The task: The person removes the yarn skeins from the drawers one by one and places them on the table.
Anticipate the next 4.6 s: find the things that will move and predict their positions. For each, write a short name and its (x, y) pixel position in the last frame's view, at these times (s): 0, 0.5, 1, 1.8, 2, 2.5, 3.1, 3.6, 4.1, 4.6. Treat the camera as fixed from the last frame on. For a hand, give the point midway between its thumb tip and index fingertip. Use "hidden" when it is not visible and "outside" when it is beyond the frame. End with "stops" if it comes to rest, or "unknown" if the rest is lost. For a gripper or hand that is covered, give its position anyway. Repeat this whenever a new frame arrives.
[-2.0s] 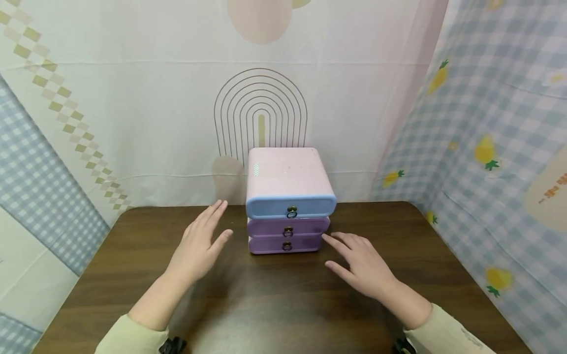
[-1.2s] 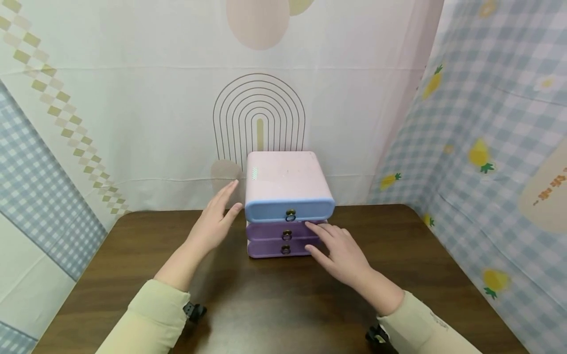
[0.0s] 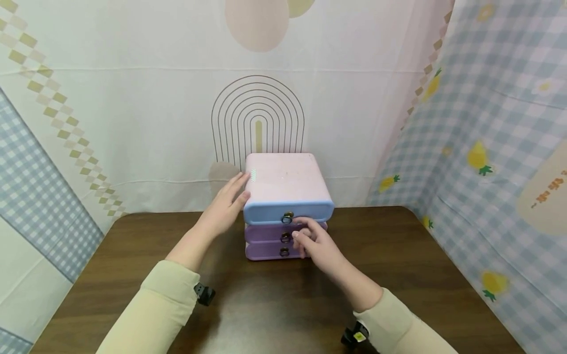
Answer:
blue drawer with ring pull: (289, 212) (289, 212) (289, 213) (289, 221) (291, 227) (293, 239) (295, 249) stops
right hand: (294, 227) (289, 227) (288, 226) (290, 235) (291, 241) (293, 256) (296, 267) (298, 270) (312, 271) (333, 255)

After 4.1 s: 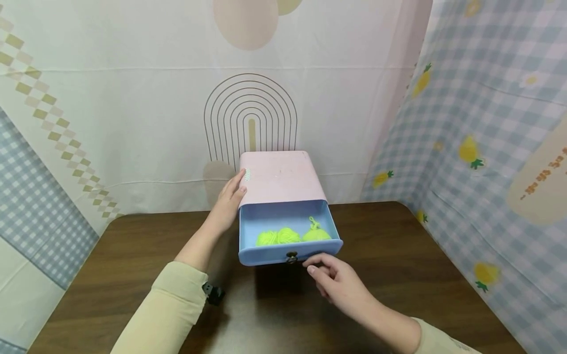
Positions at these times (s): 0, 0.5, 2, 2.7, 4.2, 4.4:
small neon green yarn ball: (316, 234) (316, 234) (316, 234) (314, 234) (318, 221) (324, 211)
right hand: (307, 267) (327, 250) (317, 230) (316, 234) (321, 221) (328, 212)

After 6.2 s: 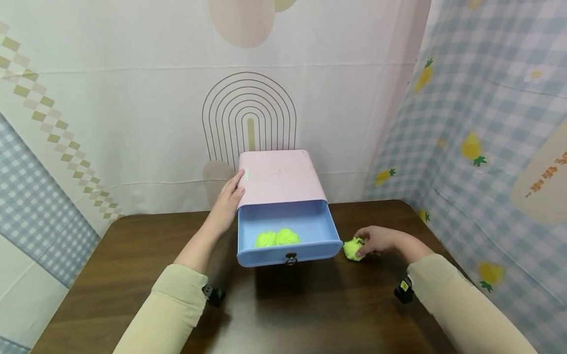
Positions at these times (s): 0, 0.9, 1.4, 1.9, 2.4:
right hand: (356, 248) (358, 232) (354, 219) (335, 212) (299, 223)

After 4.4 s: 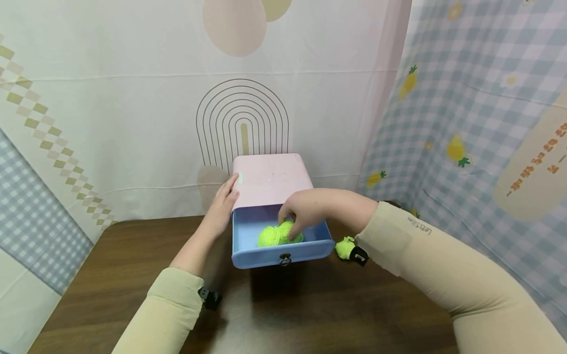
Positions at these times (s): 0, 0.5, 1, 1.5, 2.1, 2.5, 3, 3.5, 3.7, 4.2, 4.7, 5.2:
two-lobed neon green yarn skein: (279, 235) (288, 224) (308, 207) (338, 204) (360, 225) (372, 238) (372, 246) stops
right hand: (286, 234) (295, 224) (317, 210) (345, 206) (367, 228) (377, 240) (377, 246) (377, 244) (378, 242) (370, 236) (362, 233) (355, 243)

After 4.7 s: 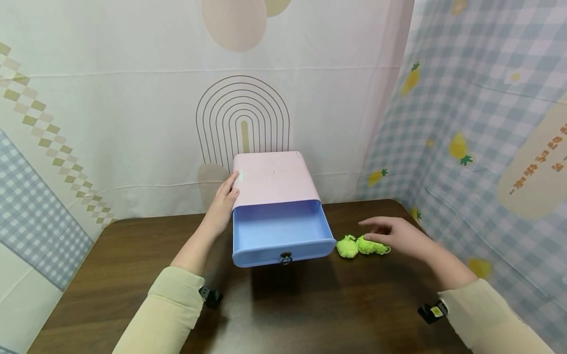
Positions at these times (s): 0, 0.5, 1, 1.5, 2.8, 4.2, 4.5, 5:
blue drawer with ring pull: (283, 246) (283, 246) (283, 246) (283, 246) (283, 246) (281, 242) (280, 236) (277, 221)
right hand: (363, 231) (356, 241) (335, 261) (308, 270) (286, 269) (284, 262) (283, 256) (280, 234)

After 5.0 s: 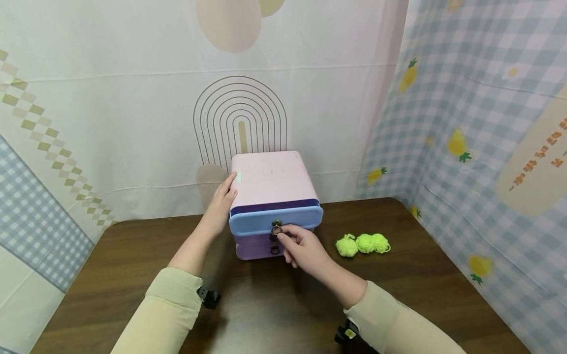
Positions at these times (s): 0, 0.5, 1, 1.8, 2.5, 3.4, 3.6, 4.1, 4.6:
right hand: (278, 234) (276, 223) (276, 226) (284, 240) (279, 243) (273, 243) (274, 242) (274, 246) (277, 254)

